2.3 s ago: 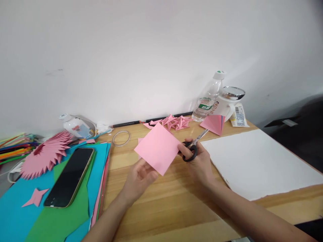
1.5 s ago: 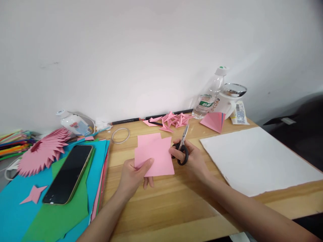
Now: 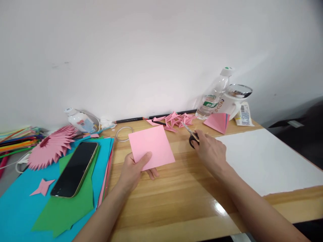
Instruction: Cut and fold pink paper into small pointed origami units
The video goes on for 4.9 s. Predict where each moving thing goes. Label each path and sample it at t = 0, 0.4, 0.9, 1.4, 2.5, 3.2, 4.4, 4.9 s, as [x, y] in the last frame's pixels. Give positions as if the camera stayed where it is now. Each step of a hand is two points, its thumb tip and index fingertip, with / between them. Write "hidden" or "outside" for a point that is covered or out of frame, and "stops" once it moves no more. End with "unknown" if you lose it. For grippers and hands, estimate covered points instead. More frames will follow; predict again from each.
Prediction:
square sheet of pink paper: [151, 148] [153, 148] [155, 155] [157, 150] [159, 156] [159, 157] [159, 158] [164, 163]
left hand: [155, 154]/[156, 158] [140, 146]/[157, 154] [150, 149]/[153, 147] [153, 155]/[153, 138] [160, 162]/[153, 147] [155, 155]/[155, 154] [155, 154]/[154, 155] [160, 158]/[157, 161]
right hand: [194, 140]/[195, 136] [195, 143]/[195, 144] [171, 165]/[168, 166] [175, 154]/[174, 158] [171, 155]/[174, 148] [170, 156]/[169, 152] [170, 154]/[169, 152] [169, 158]/[169, 154]

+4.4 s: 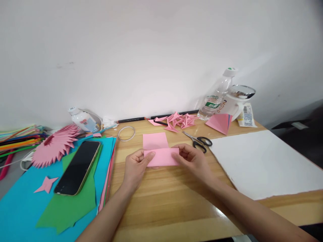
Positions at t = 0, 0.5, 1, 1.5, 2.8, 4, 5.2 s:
square sheet of pink paper: [161, 157] [167, 163] [167, 163] [167, 163] [167, 163] [165, 164] [168, 183]
left hand: [157, 154]/[156, 155] [162, 157]/[159, 161] [163, 158]/[163, 159] [163, 159]/[161, 163] [162, 159]/[159, 164] [157, 168]/[161, 169] [167, 198]/[165, 200]
right hand: [173, 154]/[171, 152] [171, 157]/[171, 153] [170, 158]/[170, 159] [170, 159]/[169, 158] [171, 158]/[169, 157] [175, 159]/[175, 163] [187, 192]/[181, 193]

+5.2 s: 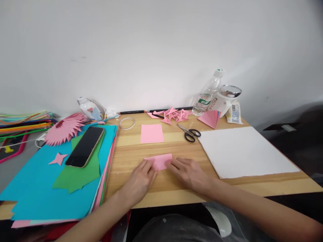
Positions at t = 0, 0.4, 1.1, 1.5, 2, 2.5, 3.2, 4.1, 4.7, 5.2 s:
square sheet of pink paper: [159, 162] [158, 159] [159, 160] [159, 161] [157, 162] [156, 162] [158, 161] [148, 138] stops
left hand: [156, 172]/[155, 175] [154, 170]/[161, 162] [152, 170]/[157, 162] [151, 170]/[156, 164] [147, 168]/[155, 159] [137, 153]/[141, 156] [94, 139]/[79, 128] [146, 135]/[149, 139] [144, 134]/[147, 139] [141, 133]/[146, 137]
right hand: [173, 169]/[169, 170] [165, 168]/[158, 164] [168, 165]/[157, 155] [182, 162]/[171, 154] [165, 164]/[158, 159] [163, 162]/[156, 156] [165, 159]/[163, 156] [153, 132]/[153, 137] [155, 133]/[157, 137] [155, 132]/[158, 138]

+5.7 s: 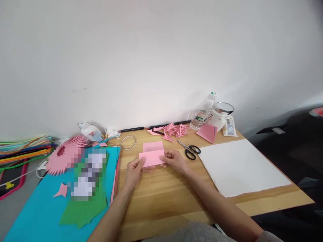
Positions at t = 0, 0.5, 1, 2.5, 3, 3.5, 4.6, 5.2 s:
square sheet of pink paper: [152, 159] [152, 158] [151, 157] [152, 159] [157, 168] [159, 172] [157, 171] [151, 163]
left hand: [146, 157]/[150, 158] [146, 156]/[150, 157] [149, 159]/[149, 157] [149, 159]/[152, 159] [152, 164]/[155, 173] [156, 168]/[157, 177] [153, 165]/[145, 176] [145, 158]/[148, 162]
right hand: [160, 160]/[161, 159] [160, 159]/[160, 158] [159, 160]/[159, 155] [158, 160]/[159, 160] [158, 161]/[160, 162] [155, 166]/[158, 168] [160, 165]/[161, 167] [160, 165]/[156, 158]

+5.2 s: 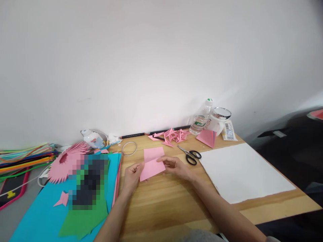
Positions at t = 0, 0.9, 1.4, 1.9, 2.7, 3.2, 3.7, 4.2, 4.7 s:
left hand: [147, 164]/[149, 168] [155, 174]/[155, 175] [155, 172]/[156, 167] [150, 169]/[152, 168] [153, 174]/[155, 163] [154, 171]/[152, 163] [154, 173]/[153, 164] stops
right hand: [162, 171]/[158, 164] [159, 168]/[156, 153] [156, 173]/[154, 166] [160, 167]/[160, 172] [159, 165]/[161, 166] [158, 169]/[159, 163] [158, 171]/[158, 164] [157, 171]/[159, 167] [156, 171]/[159, 168]

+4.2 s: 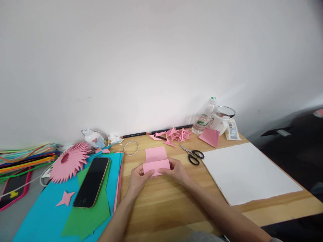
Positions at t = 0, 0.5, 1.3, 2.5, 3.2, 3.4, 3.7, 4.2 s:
square sheet of pink paper: [156, 167] [156, 168] [157, 168] [156, 167] [157, 169] [161, 176] [166, 186] [166, 186]
left hand: [156, 171]/[155, 165] [156, 171]/[155, 166] [154, 170]/[155, 163] [155, 170]/[155, 164] [152, 167]/[154, 167] [155, 175]/[156, 177] [157, 182]/[160, 185] [165, 200]/[165, 190]
right hand: [159, 171]/[161, 167] [159, 171]/[161, 168] [159, 172]/[162, 165] [162, 162]/[165, 167] [162, 163]/[167, 169] [166, 170]/[171, 174] [172, 180]/[173, 183] [172, 181]/[171, 178]

